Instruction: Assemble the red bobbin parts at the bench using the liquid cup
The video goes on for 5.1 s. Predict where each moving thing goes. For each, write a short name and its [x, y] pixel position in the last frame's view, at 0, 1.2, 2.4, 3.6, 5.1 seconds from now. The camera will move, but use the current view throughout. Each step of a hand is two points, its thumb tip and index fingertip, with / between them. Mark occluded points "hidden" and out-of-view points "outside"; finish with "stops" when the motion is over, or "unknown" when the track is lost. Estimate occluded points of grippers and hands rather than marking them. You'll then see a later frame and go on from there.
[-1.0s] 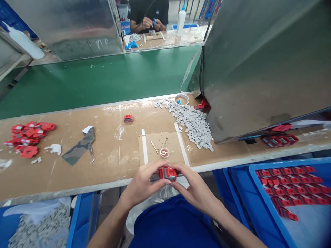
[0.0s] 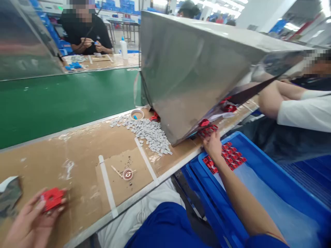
red plastic bobbin part: [52, 199] [111, 203] [112, 205] [110, 201] [108, 214]
thin applicator stick: [131, 172] [131, 173] [120, 194] [131, 174] [131, 174]
small gray plastic insert: hidden hidden hidden [141, 139] [121, 200]
left hand: [51, 196]/[52, 192] [120, 201]/[120, 194] [122, 200]/[122, 196] [119, 201]/[117, 189] [121, 210]/[122, 199]
right hand: [204, 136]/[206, 134] [134, 170]/[138, 172] [120, 194]/[124, 199] [143, 142]/[141, 143] [123, 198]/[122, 204]

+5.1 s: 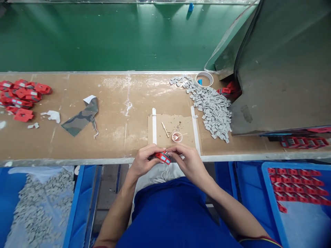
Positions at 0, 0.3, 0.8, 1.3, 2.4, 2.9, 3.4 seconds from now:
red plastic bobbin part: [163, 158] [163, 158] [164, 160] [163, 164] [176, 188] [174, 171] [193, 167]
small gray plastic insert: [166, 153] [166, 154] [168, 156] [167, 160] [178, 187] [174, 177] [192, 168]
left hand: [165, 160]/[166, 152] [165, 161]/[167, 152] [165, 161]/[169, 154] [163, 162]/[168, 160] [167, 192]/[170, 195] [171, 180]/[172, 157] [186, 173]/[202, 168]
right hand: [168, 152]/[165, 156] [168, 153]/[168, 160] [168, 156]/[168, 160] [162, 162]/[170, 164] [178, 196]/[174, 187] [185, 180]/[179, 158] [198, 175]/[198, 181]

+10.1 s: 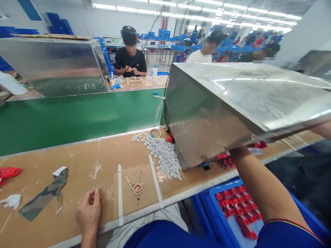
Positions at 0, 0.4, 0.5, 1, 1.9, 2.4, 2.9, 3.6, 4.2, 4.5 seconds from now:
bunch of red bobbin parts: hidden [268, 216] [205, 201] [113, 162] [118, 156] stops
red plastic bobbin part: hidden hidden hidden hidden [122, 210] [126, 207] [129, 204] [131, 209] stops
thin applicator stick: [140, 187] [140, 187] [140, 187] [140, 187] [140, 187] [141, 186] [141, 183] [135, 201] [135, 202] [142, 190]
left hand: [97, 190]/[97, 192] [99, 194]/[102, 195] [99, 196]/[103, 196] [100, 200]/[105, 201] [129, 213]/[127, 198] [131, 210]/[129, 203] [133, 206]/[130, 202] [136, 211]/[133, 205] stops

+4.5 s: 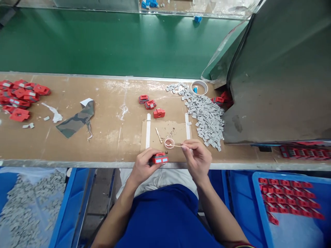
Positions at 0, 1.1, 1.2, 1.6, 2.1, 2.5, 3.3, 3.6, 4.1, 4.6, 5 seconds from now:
red plastic bobbin part: [160, 158] [159, 157] [159, 157] [157, 158] [159, 160] [159, 161] [159, 164] [159, 163] [161, 167] [161, 170] [164, 168]
small gray plastic insert: hidden hidden hidden [194, 129] [191, 130] [194, 138] [164, 161] [163, 160] [164, 163] [166, 169] [165, 170]
left hand: [164, 162]/[162, 156] [161, 161]/[161, 150] [161, 161]/[161, 150] [158, 162]/[160, 147] [159, 163]/[159, 147] [160, 166]/[160, 154] [161, 169]/[161, 157] [161, 167]/[161, 157] [162, 169]/[165, 162] [163, 174]/[166, 168] [163, 173]/[164, 165]
right hand: [181, 146]/[181, 150] [196, 123]/[193, 123] [198, 124]/[194, 124] [198, 125]/[195, 127] [193, 132]/[190, 132] [194, 139]/[192, 139] [164, 161]/[166, 166] [166, 164]/[162, 168] [165, 165]/[164, 168] [164, 169]/[167, 172] [166, 173]/[163, 163]

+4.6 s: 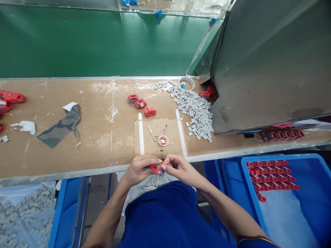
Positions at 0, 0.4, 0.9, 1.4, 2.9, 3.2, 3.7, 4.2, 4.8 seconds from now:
red plastic bobbin part: [158, 169] [161, 166] [165, 161] [166, 160] [266, 132] hidden hidden hidden hidden
red plastic bobbin part: [150, 112] [150, 112] [150, 112] [150, 112] [132, 124] [144, 149] [152, 156] stops
thin applicator stick: [168, 142] [168, 142] [168, 142] [168, 142] [168, 142] [168, 142] [167, 140] [169, 141] [162, 152]
left hand: [160, 173]/[163, 165] [160, 171]/[160, 163] [161, 165]/[161, 166] [162, 167]/[161, 151] [136, 125]/[130, 117] [147, 152]/[144, 145] [153, 159]/[153, 152] stops
right hand: [160, 167]/[164, 170] [163, 171]/[159, 161] [164, 168]/[162, 158] [169, 164]/[165, 154] [267, 135]/[261, 135] [220, 157]/[219, 153] [171, 140]/[166, 142] [175, 139]/[173, 141] [164, 153]/[163, 156]

